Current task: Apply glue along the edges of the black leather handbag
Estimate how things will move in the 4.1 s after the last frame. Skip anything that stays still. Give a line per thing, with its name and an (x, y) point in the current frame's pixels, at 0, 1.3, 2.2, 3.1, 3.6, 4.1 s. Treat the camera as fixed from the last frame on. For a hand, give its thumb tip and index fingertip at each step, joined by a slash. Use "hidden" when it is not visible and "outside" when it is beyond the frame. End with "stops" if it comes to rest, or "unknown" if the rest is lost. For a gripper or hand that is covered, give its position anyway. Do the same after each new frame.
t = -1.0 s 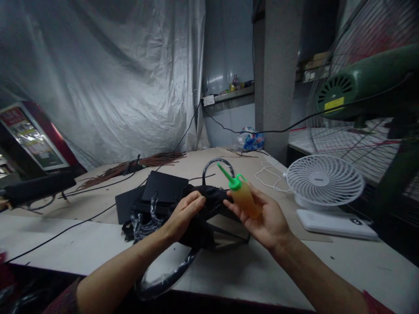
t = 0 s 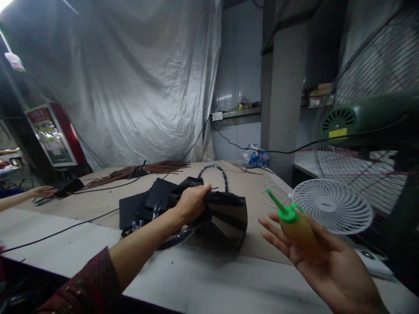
glue bottle with green nozzle: (299, 232) (301, 238) (346, 298) (317, 274) (314, 274) (318, 281)
black leather handbag: (211, 218) (228, 251) (219, 284) (218, 289) (218, 292) (218, 292)
left hand: (202, 198)/(208, 193) (232, 209)/(237, 208) (242, 242)/(243, 240) unknown
right hand: (299, 217)/(282, 207) (307, 217)/(288, 211) (345, 287)/(347, 278) (312, 267)/(315, 263) (308, 267)/(310, 266) (312, 270)/(311, 268)

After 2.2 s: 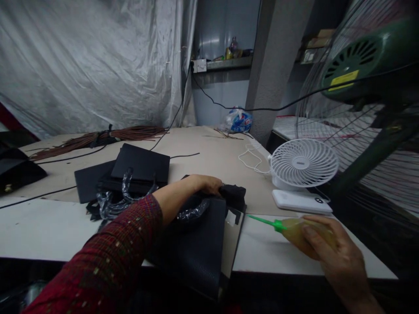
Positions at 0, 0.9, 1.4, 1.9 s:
glue bottle with green nozzle: (301, 235) (283, 221) (281, 222) (284, 227)
right hand: (304, 228)/(304, 220) (281, 217)/(282, 213) (278, 218)/(279, 216) (281, 220)/(280, 218)

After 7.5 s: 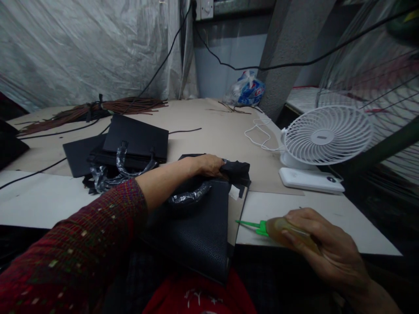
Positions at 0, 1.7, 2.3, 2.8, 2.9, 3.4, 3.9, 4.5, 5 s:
glue bottle with green nozzle: (287, 233) (286, 226) (286, 212) (287, 249) (288, 263) (286, 257) (288, 256) (290, 267) (288, 264)
right hand: (288, 233)/(283, 225) (286, 228)/(286, 222) (285, 211)/(286, 202) (289, 250)/(285, 244) (287, 258)/(282, 251) (287, 255)/(282, 246) (288, 253)/(285, 247) (286, 256)/(283, 253) (286, 255)/(283, 251)

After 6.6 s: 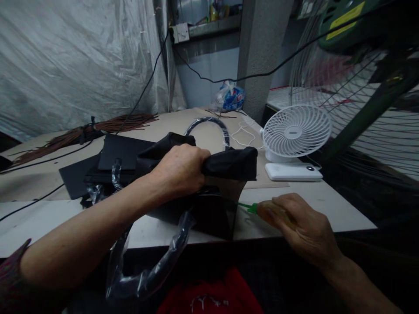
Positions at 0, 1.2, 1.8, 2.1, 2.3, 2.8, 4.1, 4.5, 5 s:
glue bottle with green nozzle: (273, 214) (275, 216) (277, 220) (277, 216) (275, 213) (274, 216) (275, 226) stops
left hand: (202, 174)/(203, 174) (201, 178)/(203, 181) (203, 180)/(206, 182) (202, 179)/(205, 181) (202, 179)/(204, 181) (203, 181)/(205, 183) (207, 180)/(205, 184) stops
right hand: (270, 211)/(270, 204) (270, 209)/(272, 210) (271, 211)/(271, 211) (271, 208)/(271, 206) (271, 207)/(272, 207) (273, 215)/(272, 211) (275, 223)/(272, 218) stops

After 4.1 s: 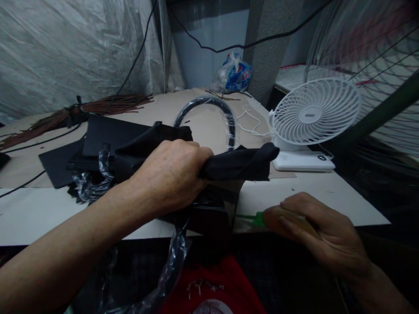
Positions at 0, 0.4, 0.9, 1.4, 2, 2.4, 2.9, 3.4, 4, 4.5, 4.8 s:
glue bottle with green nozzle: (282, 222) (282, 223) (281, 224) (282, 224) (283, 235) (283, 223) (287, 231) (284, 234) (284, 233) (279, 238) (280, 229)
black leather handbag: (196, 195) (195, 195) (196, 195) (196, 195) (195, 196) (193, 197) (193, 198) (190, 200) (191, 203) (191, 206) (190, 207)
left hand: (206, 169)/(203, 174) (204, 171)/(202, 176) (205, 170)/(201, 177) (204, 172)/(202, 178) (203, 173)/(199, 181) (202, 175)/(198, 182) (201, 173)/(197, 186) (199, 178)/(194, 187) (199, 184)/(199, 188) stops
right hand: (281, 218)/(278, 212) (282, 219)/(278, 213) (281, 219)/(276, 212) (281, 220)/(277, 213) (281, 227)/(278, 225) (284, 219)/(282, 220) (284, 225)/(282, 224) (286, 234)/(280, 227) (285, 231)/(279, 225) (282, 237)/(276, 228) (281, 228)/(276, 220)

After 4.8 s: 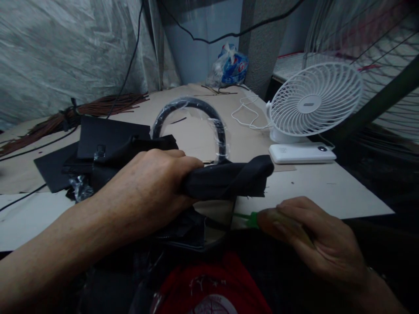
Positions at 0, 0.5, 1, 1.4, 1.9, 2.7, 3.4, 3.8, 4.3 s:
glue bottle with green nozzle: (279, 224) (280, 210) (284, 223) (284, 236) (305, 210) (288, 204) (285, 202) (283, 205) (288, 200)
black leather handbag: (183, 207) (181, 209) (179, 218) (170, 233) (172, 191) (188, 214) (188, 221) stops
left hand: (191, 184)/(193, 188) (186, 186)/(192, 184) (185, 191)/(191, 186) (176, 206)/(189, 198) (172, 168)/(181, 155) (198, 200)/(198, 200) (192, 209)/(195, 211) (188, 212)/(197, 210) (186, 213)/(194, 215)
right hand: (279, 223)/(274, 215) (282, 211)/(282, 203) (282, 215)/(279, 212) (281, 226)/(280, 221) (306, 203)/(307, 193) (286, 198)/(288, 192) (284, 193)/(284, 191) (278, 193)/(278, 193) (284, 189)/(283, 190)

